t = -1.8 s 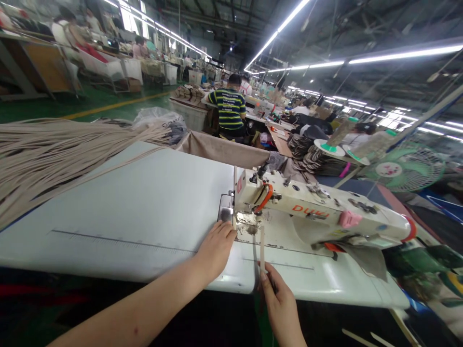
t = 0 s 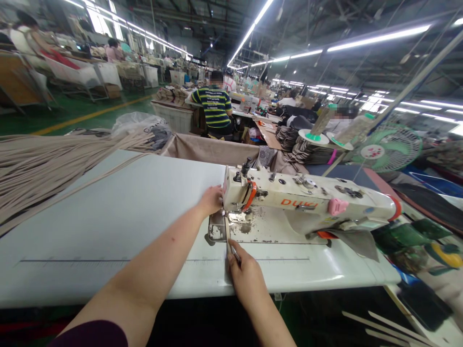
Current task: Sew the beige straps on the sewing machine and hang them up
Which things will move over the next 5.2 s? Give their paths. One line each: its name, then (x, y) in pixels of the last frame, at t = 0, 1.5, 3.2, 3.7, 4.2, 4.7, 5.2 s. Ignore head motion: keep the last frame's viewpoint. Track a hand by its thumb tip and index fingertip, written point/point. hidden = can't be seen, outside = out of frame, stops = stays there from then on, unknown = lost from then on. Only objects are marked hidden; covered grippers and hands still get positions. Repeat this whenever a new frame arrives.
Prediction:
beige strap: hidden (183, 190) (1, 232) hidden hidden hidden hidden
beige strap: (229, 241) (206, 237) (225, 210) (226, 212) (226, 224) (228, 232) (230, 261)
black thread snips: (235, 254) (210, 255) (228, 257) (227, 257) (225, 259) (226, 262) (243, 254)
right hand: (231, 254)/(229, 240) (206, 236)/(200, 247) (232, 249)/(231, 231) (232, 251)/(230, 233) (233, 254)/(230, 234) (233, 258)/(231, 237) (243, 251)/(241, 237)

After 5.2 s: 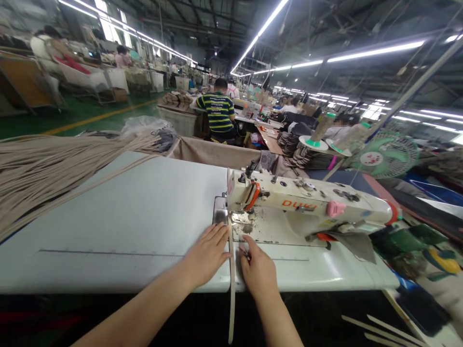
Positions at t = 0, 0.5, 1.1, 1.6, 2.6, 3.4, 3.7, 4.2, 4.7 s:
beige strap: (232, 260) (230, 241) (227, 218) (227, 201) (228, 189) (220, 184) (217, 182) (206, 189) (211, 198)
left hand: (231, 253)/(231, 230) (234, 257)/(232, 228) (231, 250)/(231, 232) (228, 247)/(231, 230) (224, 220)/(230, 217) unknown
right hand: (245, 251)/(243, 237) (247, 255)/(243, 242) (246, 254)/(242, 242) (248, 256)/(242, 244) (249, 259)/(242, 248) stops

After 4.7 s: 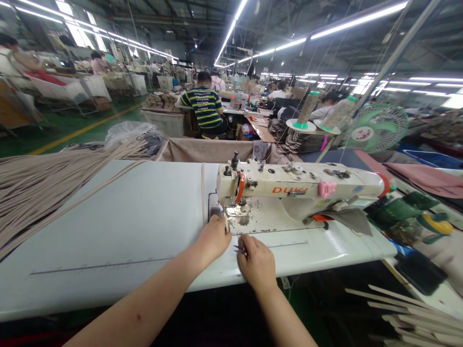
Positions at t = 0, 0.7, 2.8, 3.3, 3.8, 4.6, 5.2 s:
beige strap: (203, 195) (183, 224) hidden hidden hidden (231, 271) (234, 254)
beige strap: hidden hidden hidden (378, 338) (365, 330) (363, 285) (289, 251)
black thread snips: (242, 249) (252, 254) hidden (365, 340) (378, 344) (355, 299) (299, 276)
left hand: (225, 230)/(227, 226) (233, 251)/(236, 231) unknown

